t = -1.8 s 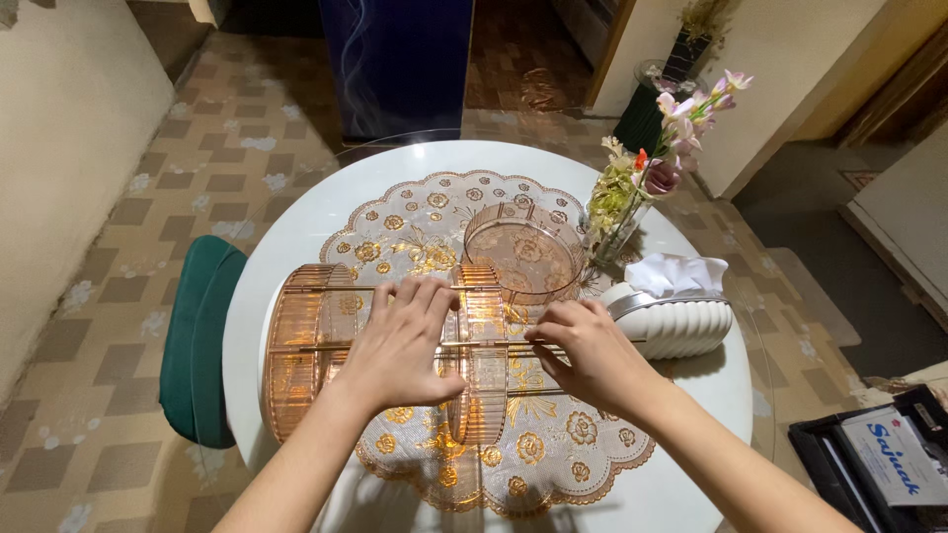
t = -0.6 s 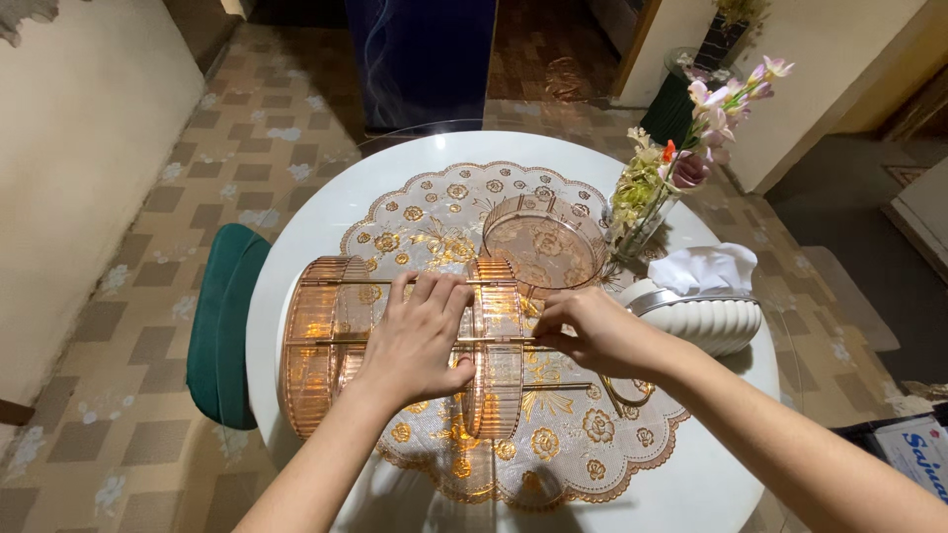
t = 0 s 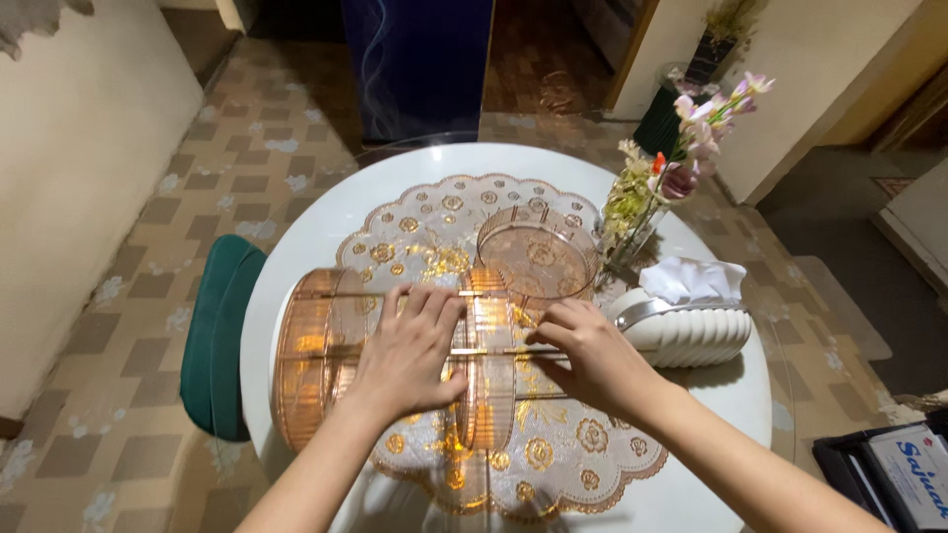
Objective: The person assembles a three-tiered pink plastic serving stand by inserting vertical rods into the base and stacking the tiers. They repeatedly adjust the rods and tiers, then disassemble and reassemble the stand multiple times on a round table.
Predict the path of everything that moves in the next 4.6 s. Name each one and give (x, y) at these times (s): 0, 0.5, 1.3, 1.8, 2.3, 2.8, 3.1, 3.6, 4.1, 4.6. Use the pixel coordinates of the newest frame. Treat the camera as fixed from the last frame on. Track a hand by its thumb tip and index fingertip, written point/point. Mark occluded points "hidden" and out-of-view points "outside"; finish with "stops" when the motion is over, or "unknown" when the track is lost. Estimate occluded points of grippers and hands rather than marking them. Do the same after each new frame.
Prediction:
pink tiered plastic serving stand: (394, 357) (396, 359) (398, 362) (396, 360) (393, 362) (420, 339) (461, 326) (479, 326) (481, 339) (475, 340)
gold metal rod: (578, 351) (587, 356) (589, 358) (590, 355) (585, 360) (544, 285) (486, 171) (447, 170) (389, 241) (396, 255)
left hand: (460, 374)/(453, 308) (461, 378)/(456, 310) (461, 379)/(454, 315) (461, 378)/(454, 315) (449, 368)/(451, 274) (418, 314)/(379, 218) (423, 307)/(363, 236) (431, 302)/(391, 256) (402, 325)/(398, 267) (388, 352)/(380, 285)
right hand: (536, 362)/(534, 345) (537, 365)/(528, 355) (534, 368)/(532, 353) (535, 364)/(534, 353) (594, 332)/(589, 318) (685, 301)/(679, 287) (599, 294)/(613, 267) (568, 284)/(587, 257) (534, 347)/(613, 302) (553, 339)/(586, 324)

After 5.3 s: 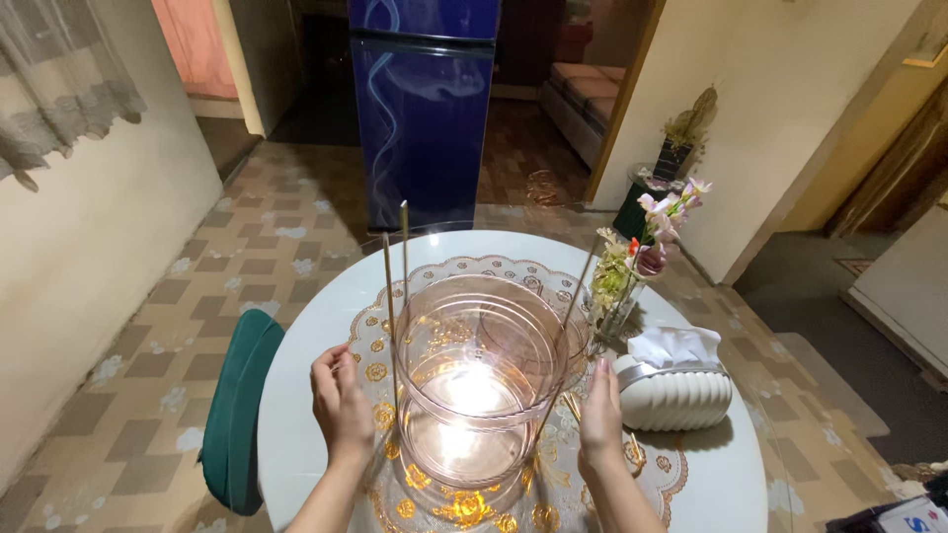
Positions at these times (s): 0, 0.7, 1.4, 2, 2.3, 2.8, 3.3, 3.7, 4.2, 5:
pink tiered plastic serving stand: (474, 385) (484, 380) (496, 389) (482, 378) (477, 381) (479, 375) (485, 371) (479, 373) (485, 375) (469, 367)
gold metal rod: (578, 296) (471, 233) (466, 237) (419, 245) (396, 279) (467, 314) (535, 347) (556, 340) (589, 301) (553, 265)
left hand: (342, 357)/(345, 351) (441, 382)/(456, 394) (498, 341)/(491, 299) (518, 402)/(496, 329) (399, 345)/(367, 305) (444, 354)/(467, 360) (453, 401)/(458, 401) (467, 409)/(470, 407) (491, 425)/(451, 405) (527, 421)/(481, 344)
right hand: (606, 368)/(606, 358) (583, 344)/(585, 331) (567, 346)/(573, 312) (595, 344)/(637, 295) (589, 330)/(654, 288) (464, 385)/(470, 357) (518, 375)/(548, 319) (548, 360)/(572, 294) (602, 365)/(638, 311) (590, 445)/(592, 440)

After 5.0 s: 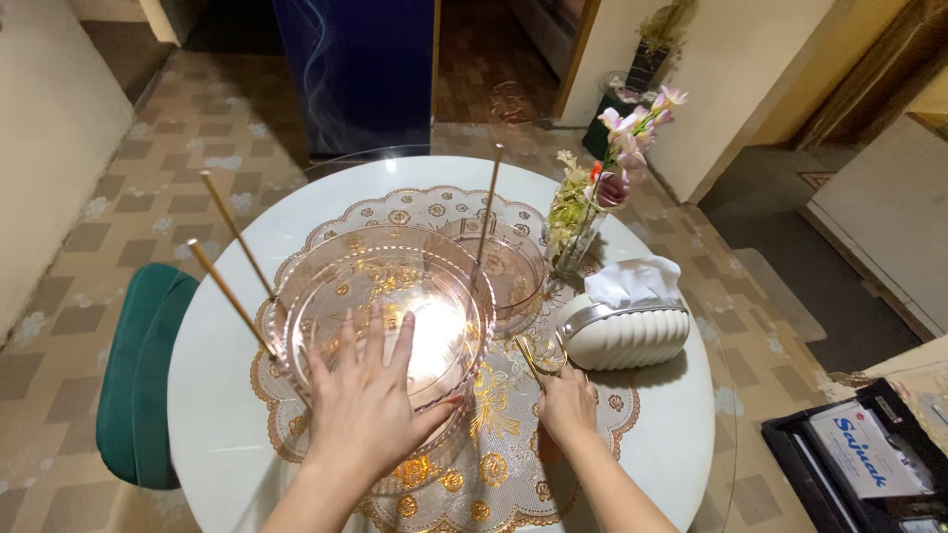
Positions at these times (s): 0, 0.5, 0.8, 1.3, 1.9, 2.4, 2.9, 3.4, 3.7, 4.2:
pink tiered plastic serving stand: (385, 341) (374, 330) (374, 329) (374, 336) (376, 343) (379, 346) (365, 359) (372, 346) stops
gold metal rod: (487, 207) (470, 195) (466, 195) (469, 196) (471, 206) (478, 209) (494, 264) (492, 291) (488, 302) (491, 288)
gold metal rod: (533, 367) (532, 366) (535, 375) (549, 369) (539, 359) (546, 361) (546, 358) (558, 350) stops
left hand: (461, 399)/(405, 308) (456, 391)/(399, 305) (454, 391)/(401, 307) (455, 395)/(398, 321) (457, 401)/(395, 328) (453, 391)/(404, 329) (425, 393)/(419, 360) (431, 402)/(417, 399) (416, 408)/(403, 398) (439, 398)/(423, 399)
right hand: (545, 395)/(547, 389) (537, 389)/(553, 385) (537, 375)/(549, 388) (556, 365)/(548, 372) (534, 370)/(535, 351) (541, 364)/(540, 350) (546, 353)/(546, 341) (549, 349)/(552, 334) stops

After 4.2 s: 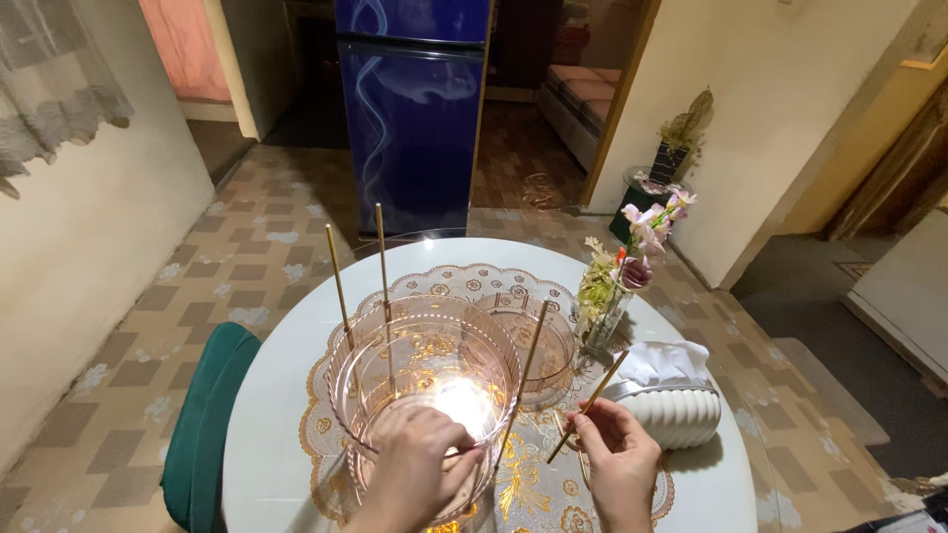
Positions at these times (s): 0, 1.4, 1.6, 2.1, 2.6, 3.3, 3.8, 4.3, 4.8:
gold metal rod: (530, 352) (512, 384) (525, 372) (522, 365) (486, 406) (540, 337) (526, 301) (524, 294) (527, 292)
gold metal rod: (587, 406) (584, 396) (586, 396) (596, 379) (574, 374) (556, 391) (577, 339) (560, 338) (552, 336)
left hand: (480, 452)/(465, 453) (419, 470)/(428, 457) (434, 469)/(444, 455) (440, 475)/(450, 459) (392, 465)/(399, 451) (469, 474)/(487, 429) (448, 434)/(439, 409) (451, 428)/(439, 394) (421, 392)/(397, 348)
right hand: (581, 416)/(585, 401) (580, 403)/(583, 390) (581, 403)/(584, 390) (587, 389)/(591, 375) (563, 384)/(568, 371) (542, 405)/(546, 390) (565, 347)/(571, 340) (553, 346)/(560, 340) (542, 349)/(544, 333)

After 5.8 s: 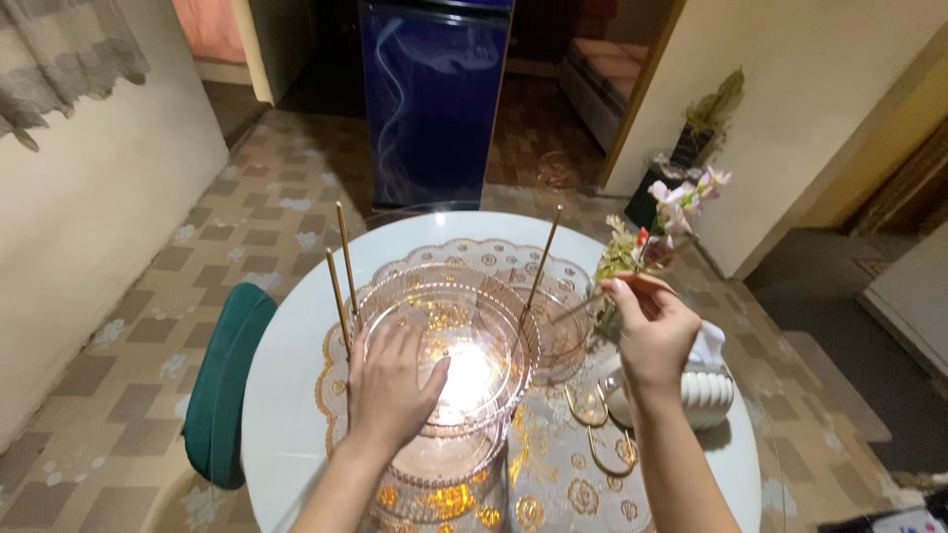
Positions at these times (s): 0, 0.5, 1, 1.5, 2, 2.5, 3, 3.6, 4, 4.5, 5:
gold metal rod: (542, 261) (534, 249) (520, 235) (555, 287) (557, 299) (558, 282) (559, 286) (553, 268) (546, 266) (548, 260) (548, 258)
gold metal rod: (598, 296) (616, 289) (602, 297) (617, 294) (586, 328) (602, 324) (595, 339) (582, 340) (563, 318) (564, 301) (563, 301)
left hand: (444, 362)/(417, 326) (361, 344)/(343, 326) (382, 358)/(367, 356) (331, 259)/(325, 213) (480, 381)/(467, 319) (530, 428)/(514, 340) (446, 352)/(417, 296) (458, 360)/(425, 304) (433, 332)/(410, 290) (443, 330)/(409, 277) (410, 334)/(390, 292)
right hand: (618, 283)/(617, 275) (613, 292)/(612, 285) (608, 292)/(606, 284) (613, 296)/(612, 287) (586, 324)/(585, 316) (597, 323)/(594, 319) (603, 338)/(593, 331) (611, 331)/(605, 323) (570, 313)/(568, 299) (560, 310)/(557, 288) (565, 308)/(553, 299)

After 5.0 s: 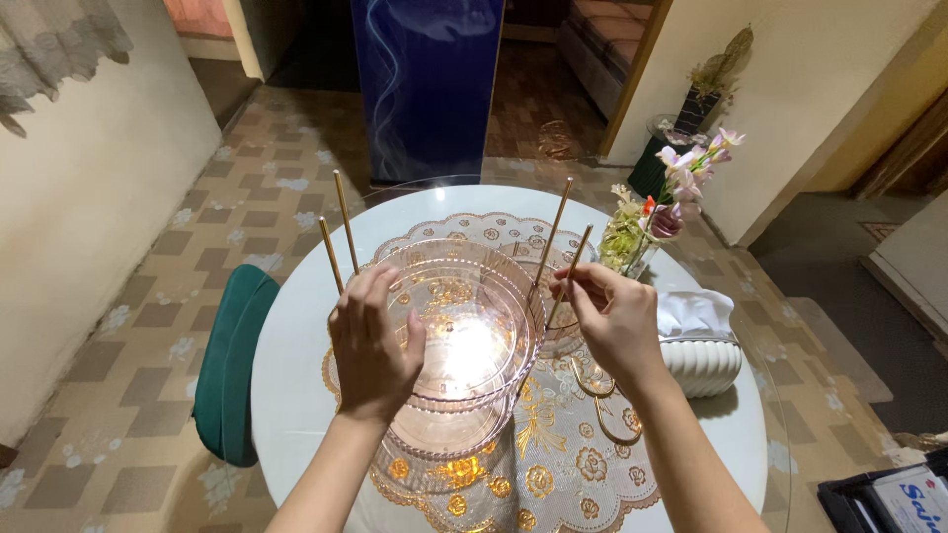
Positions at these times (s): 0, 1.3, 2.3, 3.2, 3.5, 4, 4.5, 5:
left hand: (413, 314)/(389, 272) (449, 353)/(419, 286) stops

